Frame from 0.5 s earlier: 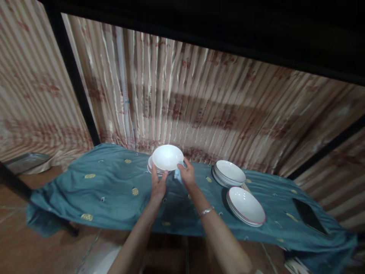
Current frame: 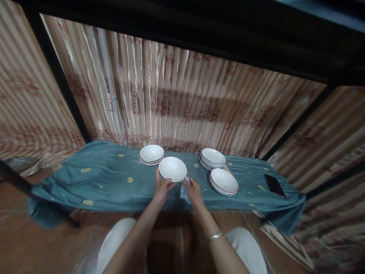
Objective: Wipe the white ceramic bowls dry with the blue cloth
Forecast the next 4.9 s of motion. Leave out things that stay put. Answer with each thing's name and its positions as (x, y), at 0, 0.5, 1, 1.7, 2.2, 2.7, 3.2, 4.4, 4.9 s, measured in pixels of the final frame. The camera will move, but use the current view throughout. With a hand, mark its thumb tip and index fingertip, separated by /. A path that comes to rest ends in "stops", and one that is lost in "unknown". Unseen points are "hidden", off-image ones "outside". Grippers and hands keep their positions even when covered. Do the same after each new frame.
white ceramic bowl with red flower pattern: (173, 169) (183, 174) (186, 173) (186, 173) (188, 174) stops
small light blue cloth: (185, 191) (181, 176) (180, 176) (188, 169) (185, 180) (181, 173) (184, 166) (190, 170) (185, 182)
left hand: (171, 179)/(159, 167) (183, 182)/(171, 172) (179, 171)/(178, 167) (182, 173)/(177, 168) (183, 173)/(178, 168) (180, 171)/(177, 167) (183, 171)/(179, 167) (186, 175)/(181, 168) (184, 176)/(180, 169)
right hand: (184, 179)/(183, 177) (183, 177)/(183, 170) (182, 177)/(176, 173) (189, 175)/(184, 171) (189, 182)/(183, 183) (184, 173)/(179, 167) (188, 170)/(186, 163) (193, 178)/(189, 170) (187, 186)/(182, 184)

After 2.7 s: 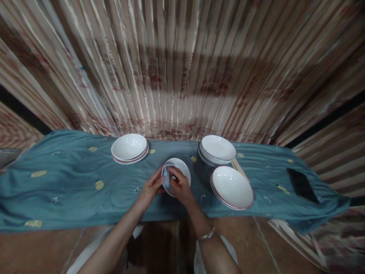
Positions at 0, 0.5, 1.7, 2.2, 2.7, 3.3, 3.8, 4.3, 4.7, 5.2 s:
white ceramic bowl with red flower pattern: (177, 175) (176, 178) (176, 180) (176, 181) stops
small light blue cloth: (167, 177) (173, 165) (183, 169) (174, 187) (171, 177) (172, 185) (169, 177) (167, 201) (176, 198) (185, 180)
left hand: (165, 176)/(164, 166) (168, 177)/(165, 167) (171, 184)/(168, 168) (168, 188)/(166, 171) (167, 188)/(166, 173) (163, 183)/(165, 172) (160, 182)/(166, 173) (168, 188)/(166, 173) stops
right hand: (170, 178)/(165, 168) (177, 171)/(176, 160) (186, 180)/(181, 169) (176, 194)/(170, 189) (171, 185)/(168, 174) (172, 191)/(166, 189) (166, 175)/(166, 172) (165, 200)/(163, 193) (180, 207)/(174, 197) (189, 187)/(186, 178)

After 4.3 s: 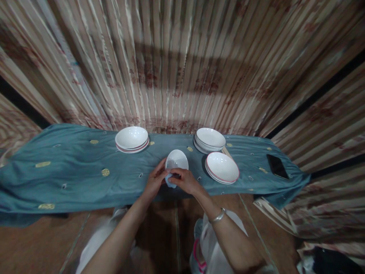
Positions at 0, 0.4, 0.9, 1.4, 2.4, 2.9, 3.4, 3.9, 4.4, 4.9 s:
small light blue cloth: (170, 180) (176, 179) (183, 166) (180, 156) (169, 169) (170, 162) (176, 162) (175, 167) (170, 165) (175, 163)
right hand: (168, 179)/(165, 174) (180, 186)/(175, 179) (187, 171)/(184, 164) (183, 161)/(181, 152) (170, 168)/(167, 169) (172, 167)/(166, 160) (174, 170)/(172, 161) (175, 174)/(168, 175) (172, 166)/(166, 162) (177, 170)/(171, 162)

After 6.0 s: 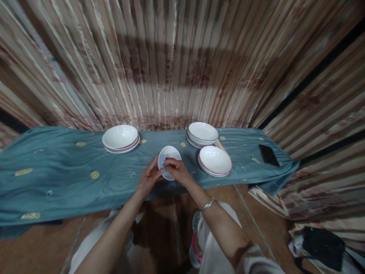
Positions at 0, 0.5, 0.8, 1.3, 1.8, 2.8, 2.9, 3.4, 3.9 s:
white ceramic bowl with red flower pattern: (170, 162) (169, 164) (169, 163) (169, 161) (169, 163) (167, 168) (166, 168) (166, 163) (154, 152)
small light blue cloth: (165, 167) (168, 154) (173, 158) (167, 168) (166, 160) (169, 163) (169, 163) (178, 143) (151, 155)
left hand: (165, 169)/(158, 155) (166, 170)/(160, 155) (165, 169)/(159, 155) (165, 168)/(159, 156) (165, 172)/(160, 158) (163, 171)/(163, 159) (164, 171)/(163, 158) (163, 169)/(163, 167) (146, 160)/(147, 159)
right hand: (165, 168)/(160, 165) (172, 155)/(167, 152) (177, 159)/(173, 159) (166, 170)/(161, 174) (163, 156)/(159, 157) (162, 173)/(162, 168) (162, 171)/(162, 167) (183, 140)/(177, 139) (144, 175)/(143, 157)

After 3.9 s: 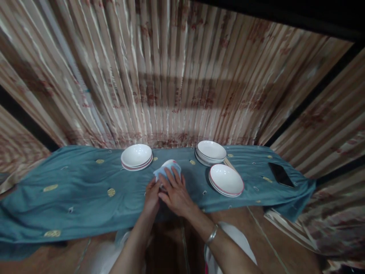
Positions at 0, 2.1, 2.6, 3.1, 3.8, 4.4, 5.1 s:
white ceramic bowl with red flower pattern: (169, 170) (163, 173) (169, 179) (172, 180) (159, 178) (157, 178) (166, 173)
small light blue cloth: (167, 173) (160, 183) (169, 167) (177, 165) (175, 177) (169, 181) (167, 178)
left hand: (163, 177)/(162, 177) (150, 177)/(160, 175) (160, 178)/(167, 177) (162, 179)/(168, 180) (145, 177)/(153, 169) (145, 177)/(152, 171) (155, 176)/(164, 174)
right hand: (161, 193)/(160, 174) (157, 202)/(154, 184) (169, 178)/(166, 166) (180, 165)/(174, 161) (175, 175)/(172, 168) (166, 190)/(171, 176) (163, 195)/(156, 181)

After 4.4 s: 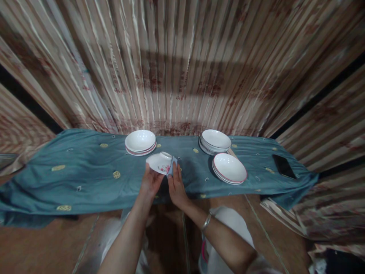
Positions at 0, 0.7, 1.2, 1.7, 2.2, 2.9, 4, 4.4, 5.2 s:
white ceramic bowl with red flower pattern: (160, 164) (169, 160) (173, 166) (175, 167) (165, 169) (162, 169) (164, 169) (168, 171) (170, 171)
small light blue cloth: (172, 167) (171, 163) (172, 155) (181, 157) (175, 163) (172, 165) (176, 165) (179, 165) (178, 162)
left hand: (148, 162)/(155, 157) (158, 162)/(167, 160) (168, 163)/(173, 167) (169, 164)/(174, 169) (154, 163)/(160, 159) (151, 164)/(157, 158) (152, 163)/(159, 159) (157, 164)/(164, 161) (160, 164)/(163, 161)
right hand: (170, 175)/(174, 163) (166, 179)/(160, 166) (175, 165)/(171, 153) (184, 155)/(179, 150) (179, 159)/(175, 156) (171, 175)/(174, 161) (178, 175)/(173, 167) (178, 174)/(175, 162) (180, 166)/(176, 159)

